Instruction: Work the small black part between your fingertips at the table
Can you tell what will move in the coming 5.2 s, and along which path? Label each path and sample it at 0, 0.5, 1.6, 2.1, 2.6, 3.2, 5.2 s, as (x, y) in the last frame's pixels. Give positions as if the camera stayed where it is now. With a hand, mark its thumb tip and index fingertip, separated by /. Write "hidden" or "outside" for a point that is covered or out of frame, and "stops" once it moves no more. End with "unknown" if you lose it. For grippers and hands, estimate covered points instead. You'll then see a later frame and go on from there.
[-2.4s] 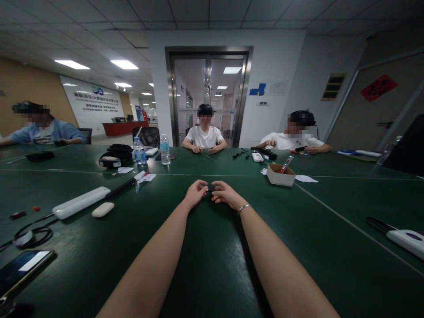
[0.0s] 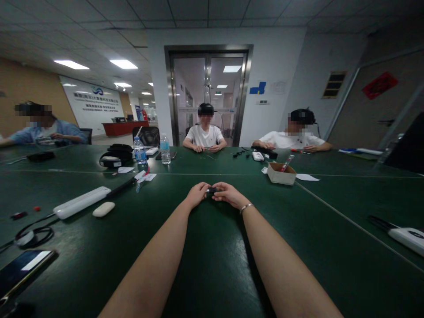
left hand: (228, 189)/(231, 191) (227, 193)/(229, 189) (229, 189)/(230, 190) (228, 189)/(231, 192) (228, 192)/(229, 188) (233, 192)/(230, 192) (228, 199)/(226, 201)

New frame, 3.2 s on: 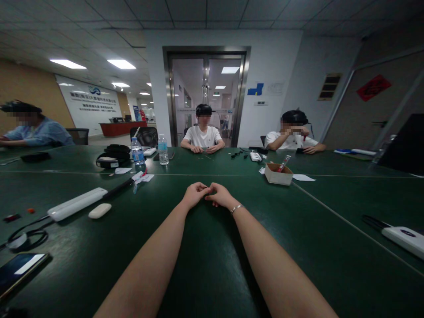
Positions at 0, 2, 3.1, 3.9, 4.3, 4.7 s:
left hand: (231, 192)/(228, 193) (226, 200)/(224, 202) (233, 194)/(231, 193) (229, 189)/(228, 187) (228, 190)/(228, 188) (225, 187)/(226, 191)

